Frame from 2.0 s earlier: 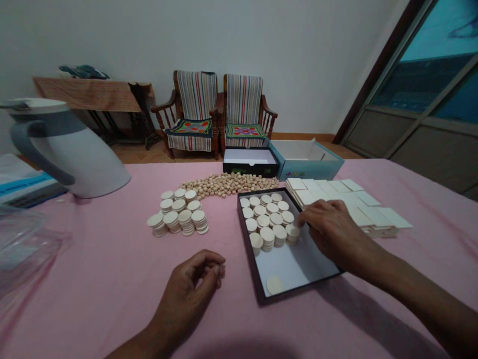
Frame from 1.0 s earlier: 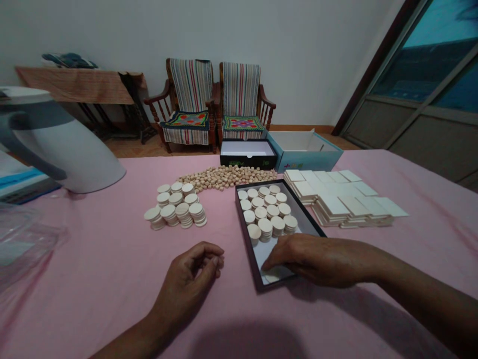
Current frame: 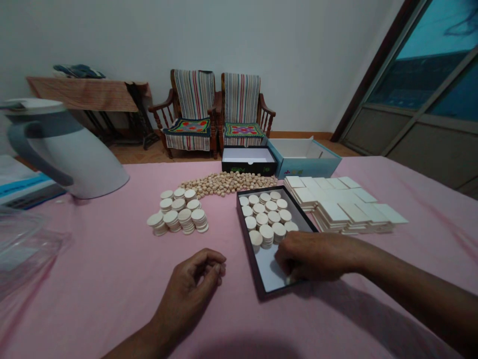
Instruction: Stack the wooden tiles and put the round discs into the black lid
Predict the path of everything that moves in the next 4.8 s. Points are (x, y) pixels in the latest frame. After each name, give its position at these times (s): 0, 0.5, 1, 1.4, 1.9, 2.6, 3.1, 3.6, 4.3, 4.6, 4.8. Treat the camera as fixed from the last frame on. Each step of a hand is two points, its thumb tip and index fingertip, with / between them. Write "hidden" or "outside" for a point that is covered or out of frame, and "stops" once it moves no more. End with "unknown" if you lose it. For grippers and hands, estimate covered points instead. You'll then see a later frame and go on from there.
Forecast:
round wooden disc: (290, 278) (304, 226) (303, 224) (303, 221) (231, 277) (222, 266) (223, 266) (227, 276) (260, 276) (299, 227) (297, 225)
left hand: (221, 265)/(225, 266) (222, 268)/(226, 268) (223, 272)/(227, 272) (224, 275)/(227, 272) (232, 276)/(231, 277) (226, 268)/(224, 267) (227, 269)/(225, 270) (228, 278)/(225, 260) (236, 285)/(234, 271) (225, 269)/(225, 263) (225, 269)/(225, 263)
right hand: (299, 277)/(296, 282) (314, 224)/(312, 230) (309, 225)/(306, 223) (306, 222)/(304, 221) (262, 265)/(256, 263) (304, 257)/(295, 252) (298, 253)/(291, 251) (282, 285)/(263, 256) (271, 287)/(254, 268) (305, 233)/(295, 222) (303, 231)/(293, 222)

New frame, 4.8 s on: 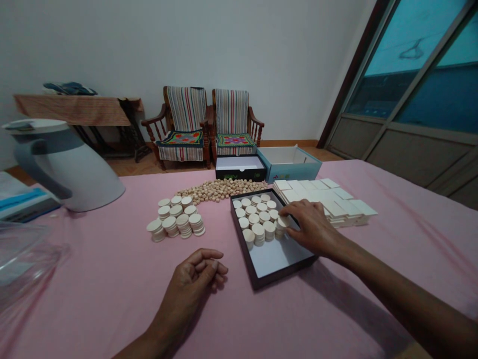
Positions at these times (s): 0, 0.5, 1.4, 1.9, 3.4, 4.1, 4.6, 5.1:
stack of round wooden discs: (197, 224) (197, 224) (197, 224) (197, 224) (196, 226) (197, 227) (224, 215) (273, 248)
left hand: (221, 261)/(221, 258) (222, 261)/(222, 259) (223, 265)/(222, 263) (217, 287)/(226, 282) (177, 269)/(186, 268) (177, 269)/(186, 269) (178, 268)/(187, 270) (183, 265)/(189, 267)
right hand: (290, 226)/(281, 219) (290, 227)/(277, 221) (268, 258)/(251, 266) (243, 234)/(235, 237) (201, 239)/(201, 230) (199, 239)/(199, 227) (226, 226)/(227, 222) (277, 260)/(273, 250)

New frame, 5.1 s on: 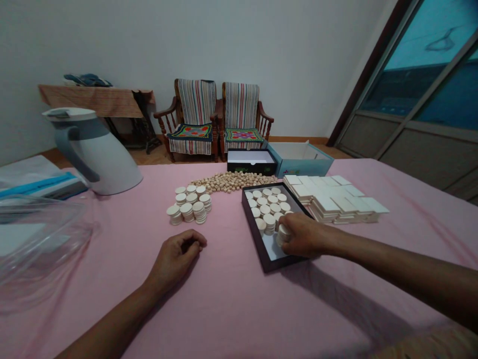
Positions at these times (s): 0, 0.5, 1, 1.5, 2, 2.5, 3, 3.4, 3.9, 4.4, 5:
stack of round wooden discs: (283, 235) (274, 239) (270, 239) (267, 240) (267, 240) (269, 239) stops
left hand: (201, 244)/(205, 247) (202, 244)/(205, 248) (202, 244)/(205, 247) (202, 244)/(205, 247) (203, 243)/(206, 247) (248, 275)/(262, 250) (262, 270)/(274, 252) (260, 269)/(274, 251) (277, 261)/(271, 234) (282, 264)/(268, 249) (281, 266)/(269, 246)
right hand: (287, 246)/(283, 238) (283, 256)/(276, 238) unknown

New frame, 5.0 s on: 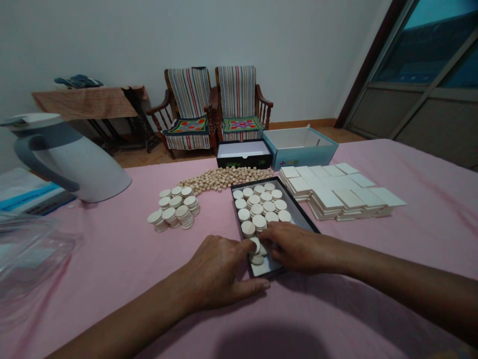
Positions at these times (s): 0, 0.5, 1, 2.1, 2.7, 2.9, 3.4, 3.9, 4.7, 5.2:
left hand: (266, 285)/(255, 257) (265, 287)/(257, 253) (260, 286)/(258, 259) (253, 288)/(260, 263) (255, 289)/(262, 273) (257, 291)/(262, 276) (260, 279)/(259, 246) (266, 285)/(260, 244) (258, 287)/(258, 255) (244, 267)/(243, 250)
right hand: (273, 252)/(265, 253) (273, 258)/(262, 255) (272, 262)/(260, 252) (271, 267)/(261, 256) (270, 268)/(259, 257) (271, 268)/(262, 258) (271, 267)/(263, 258) (274, 266)/(260, 259) (277, 266)/(259, 262) (274, 265)/(252, 257)

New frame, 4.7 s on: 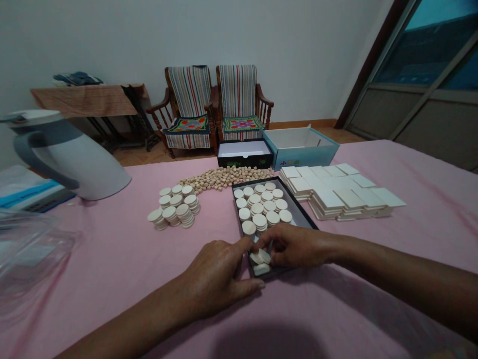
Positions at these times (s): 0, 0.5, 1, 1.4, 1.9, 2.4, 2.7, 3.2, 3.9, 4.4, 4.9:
left hand: (259, 287)/(259, 255) (245, 267)/(243, 249) (237, 279)/(244, 248) (235, 270)/(240, 249) (234, 267)/(239, 249) (235, 267)/(239, 252) stops
right hand: (278, 266)/(260, 262) (274, 265)/(252, 256) (267, 265)/(252, 258) (268, 264)/(257, 255) (267, 261)/(253, 253) (275, 259)/(253, 251) (277, 260)/(256, 260) (273, 267)/(257, 257) (271, 250)/(290, 266) (267, 252)/(280, 269) (269, 245)/(276, 264)

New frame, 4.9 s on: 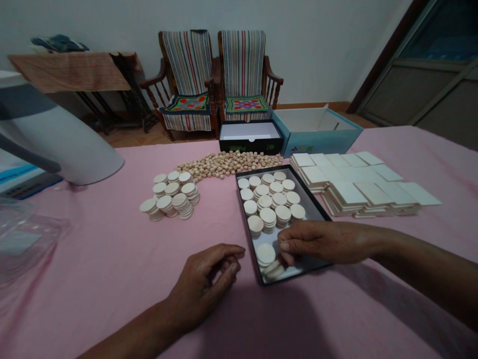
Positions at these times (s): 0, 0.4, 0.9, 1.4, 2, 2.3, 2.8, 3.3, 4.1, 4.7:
stack of round wooden discs: (267, 259) (266, 258) (268, 267) (268, 265) (265, 257) (266, 258) (267, 263) (271, 270) (272, 269) (276, 274)
left hand: (235, 268)/(244, 255) (236, 267)/(244, 256) (236, 268)/(244, 257) (235, 267)/(244, 256) (234, 269)/(244, 257) (234, 268)/(244, 258) (236, 269)/(244, 258) (235, 269)/(245, 259) (236, 272)/(247, 267) (236, 272)/(247, 267)
right hand: (281, 248)/(289, 270) (284, 265)/(292, 266) (289, 271)/(274, 268) (290, 261)/(283, 262) (271, 245)/(267, 248) (275, 254)/(264, 246) (276, 272)/(258, 253) (282, 255)/(271, 256) (295, 274)/(294, 282) (295, 280)/(296, 283)

